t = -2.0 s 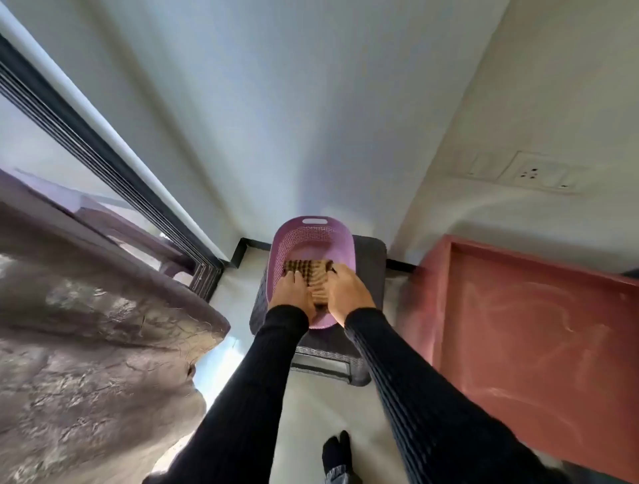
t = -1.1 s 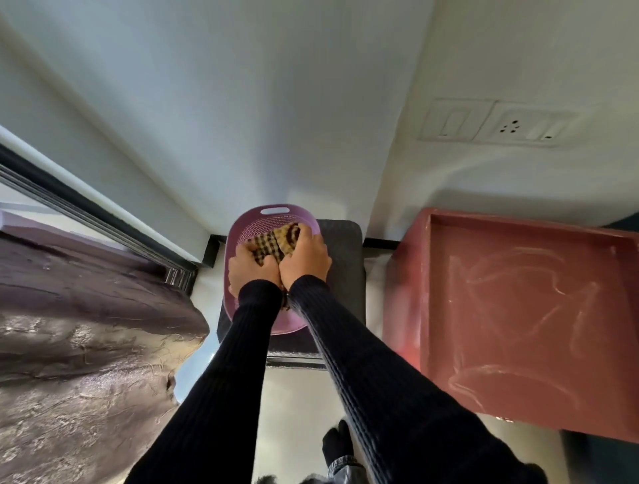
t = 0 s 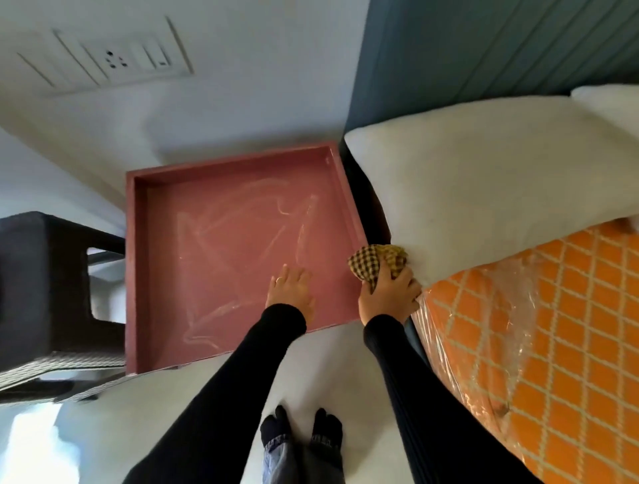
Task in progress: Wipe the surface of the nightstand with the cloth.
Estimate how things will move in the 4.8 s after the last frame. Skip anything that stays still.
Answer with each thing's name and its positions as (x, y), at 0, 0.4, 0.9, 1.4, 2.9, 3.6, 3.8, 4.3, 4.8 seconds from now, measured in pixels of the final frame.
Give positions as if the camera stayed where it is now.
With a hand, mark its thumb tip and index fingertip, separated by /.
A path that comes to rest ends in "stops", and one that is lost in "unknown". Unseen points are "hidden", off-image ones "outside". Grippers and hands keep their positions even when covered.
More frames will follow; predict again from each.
yellow and black checkered cloth: (377, 263) (375, 265) (376, 270) (374, 265) (343, 174) (334, 151) (341, 172) (334, 149) (316, 147)
left hand: (308, 292)/(306, 265) (316, 285)/(312, 251) (305, 300)/(300, 268) (297, 272)/(291, 243) (279, 217)/(274, 210) (280, 230)/(276, 197) (279, 231)/(275, 196) (282, 229)/(278, 198) (250, 192)/(226, 156)
right hand: (370, 282)/(387, 259) (366, 302)/(376, 283) (365, 302)/(370, 293) (369, 297)/(365, 292) (349, 184)/(346, 186) (340, 157)/(336, 159) (344, 190)/(343, 187) (337, 151)/(337, 154) (304, 156)/(308, 151)

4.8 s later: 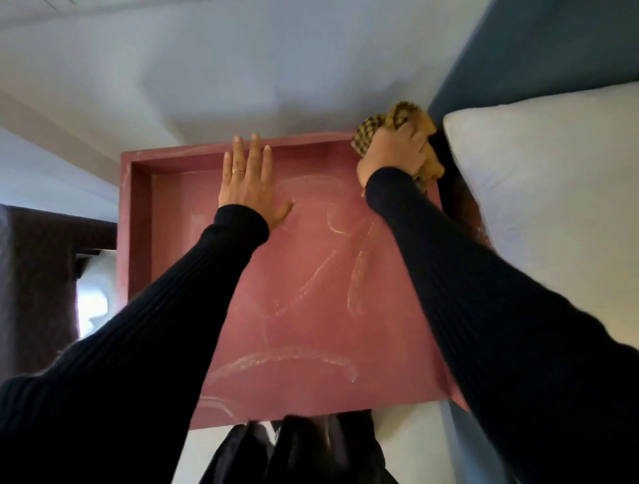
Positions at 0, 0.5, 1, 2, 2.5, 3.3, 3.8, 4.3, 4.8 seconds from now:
yellow and black checkered cloth: (396, 135) (402, 123) (298, 135) (266, 140) (228, 139) (163, 146) (137, 203) (140, 208) (132, 197)
left hand: (291, 197)/(261, 140) (286, 202)/(253, 138) (282, 186)/(253, 133) (198, 196)/(164, 143) (166, 216)/(122, 167) (167, 227)/(116, 172) (157, 252)/(104, 221) (176, 273)/(113, 220) (178, 283)/(118, 219)
right hand: (375, 148)/(382, 138) (387, 146)/(397, 126) (289, 160)/(293, 138) (270, 158)/(270, 133) (215, 168)/(221, 142) (164, 168)/(168, 143) (153, 211)/(121, 192) (143, 207)/(128, 186) (140, 205)/(125, 184)

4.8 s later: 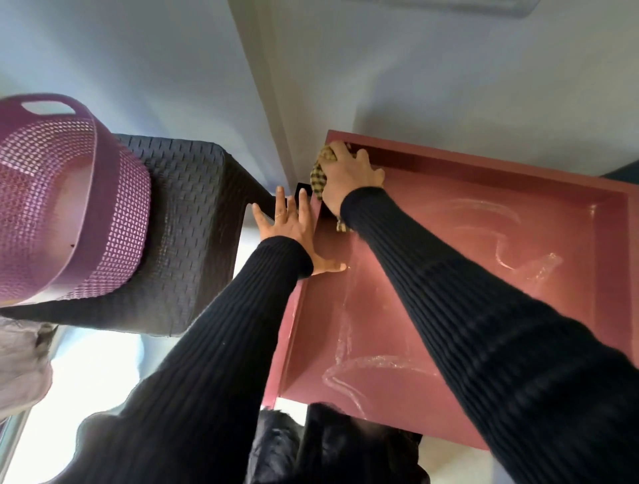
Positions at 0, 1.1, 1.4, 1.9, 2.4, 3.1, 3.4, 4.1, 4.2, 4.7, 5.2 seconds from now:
yellow and black checkered cloth: (327, 173) (309, 244) (292, 346) (280, 393) (409, 389) (572, 323) (575, 268) (557, 226) (522, 222) (574, 215) (457, 195)
left hand: (345, 265)/(306, 188) (261, 272)/(270, 243) (252, 301)/(262, 276) (233, 366)/(245, 342) (361, 357)/(349, 311) (439, 296)/(415, 205) (433, 277)/(413, 188) (427, 274)/(406, 188) (426, 274)/(406, 188) (431, 276)/(409, 187) (430, 274)/(414, 187)
right hand: (334, 183)/(323, 159) (311, 253)/(304, 236) (288, 354)/(276, 334) (278, 407)/(266, 380) (420, 394)/(410, 349) (548, 319)/(579, 315) (563, 252)/(569, 248) (548, 210)/(557, 205) (510, 211)/(517, 205) (539, 222)/(559, 206) (446, 221)/(432, 197)

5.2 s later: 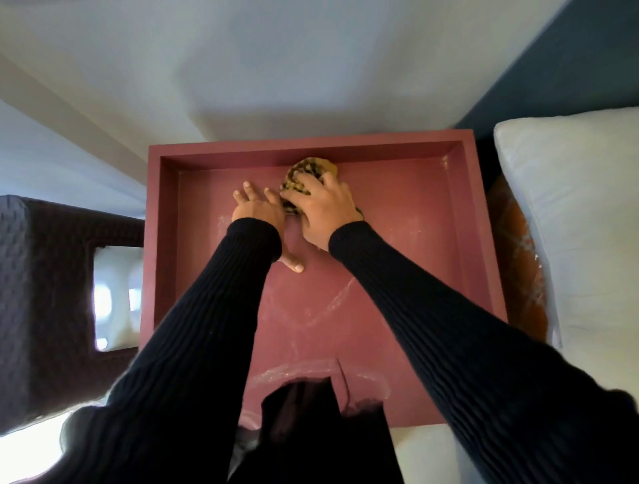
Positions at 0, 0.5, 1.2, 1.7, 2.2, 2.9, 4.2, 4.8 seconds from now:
yellow and black checkered cloth: (309, 183) (386, 177) (287, 184) (195, 195) (198, 204) (396, 203) (433, 258) (283, 247)
left hand: (301, 271)/(268, 183) (301, 269)/(263, 186) (203, 246)/(142, 186) (176, 279)/(137, 184) (170, 266)/(138, 183) (248, 261)/(229, 227) (292, 261)/(303, 219) (212, 274)/(199, 229)
right hand: (305, 212)/(286, 190) (352, 188)/(356, 164) (272, 206)/(288, 165) (194, 210)/(181, 188) (196, 213)/(178, 178) (400, 226)/(398, 189) (402, 285)/(433, 243) (259, 280)/(260, 234)

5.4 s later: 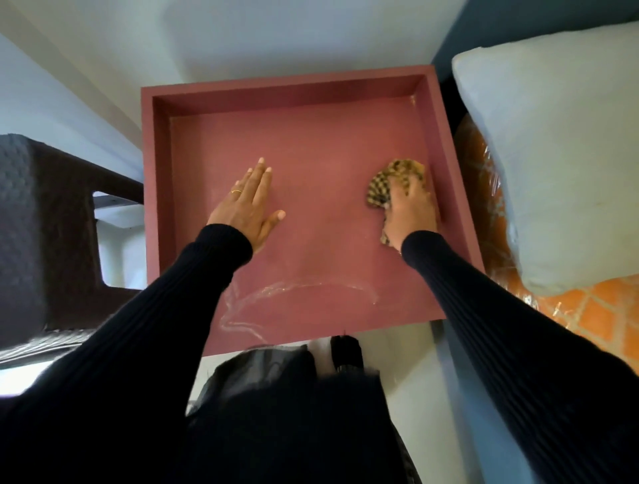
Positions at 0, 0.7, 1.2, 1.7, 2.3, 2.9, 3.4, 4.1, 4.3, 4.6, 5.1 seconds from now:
yellow and black checkered cloth: (397, 187) (263, 197) (407, 193) (407, 124) (404, 143) (236, 146) (379, 135) (202, 152) (226, 190) (357, 176) (393, 210)
left hand: (280, 207)/(264, 164) (221, 217)/(210, 177) (287, 211)/(270, 170) (282, 166)/(264, 149) (282, 163)/(264, 146) (194, 159)/(178, 127) (199, 170)/(167, 130) (186, 161)/(161, 123) (198, 197)/(173, 157) (211, 248)/(175, 207) (208, 248)/(170, 206)
right hand: (390, 215)/(393, 176) (253, 215)/(253, 181) (374, 193)/(400, 163) (392, 124)/(399, 105) (370, 154)/(400, 112) (208, 160)/(208, 123) (367, 140)/(376, 117) (198, 179)/(182, 146) (241, 204)/(218, 184) (357, 201)/(345, 167) (366, 220)/(377, 192)

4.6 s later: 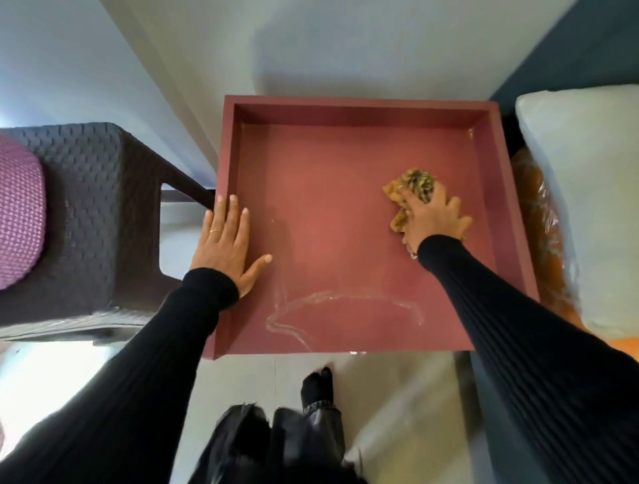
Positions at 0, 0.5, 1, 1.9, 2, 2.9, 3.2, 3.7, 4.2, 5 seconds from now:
yellow and black checkered cloth: (413, 197) (446, 234) (263, 211) (321, 220) (273, 230) (443, 263) (281, 243) (384, 270) (434, 275) (341, 285)
left hand: (271, 248)/(240, 205) (267, 247)/(238, 203) (265, 238)/(242, 200) (265, 239)/(242, 202) (264, 237)/(241, 201) (268, 248)/(249, 210) (270, 243)/(250, 205) (282, 263)/(253, 218) (285, 288)/(274, 251) (297, 295)/(278, 251)
right hand: (410, 221)/(402, 187) (417, 241)/(431, 215) (255, 226)/(248, 196) (286, 244)/(295, 207) (257, 250)/(260, 212) (417, 269)/(439, 249) (269, 262)/(272, 230) (381, 286)/(374, 260) (410, 285)/(427, 265) (336, 305)/(332, 279)

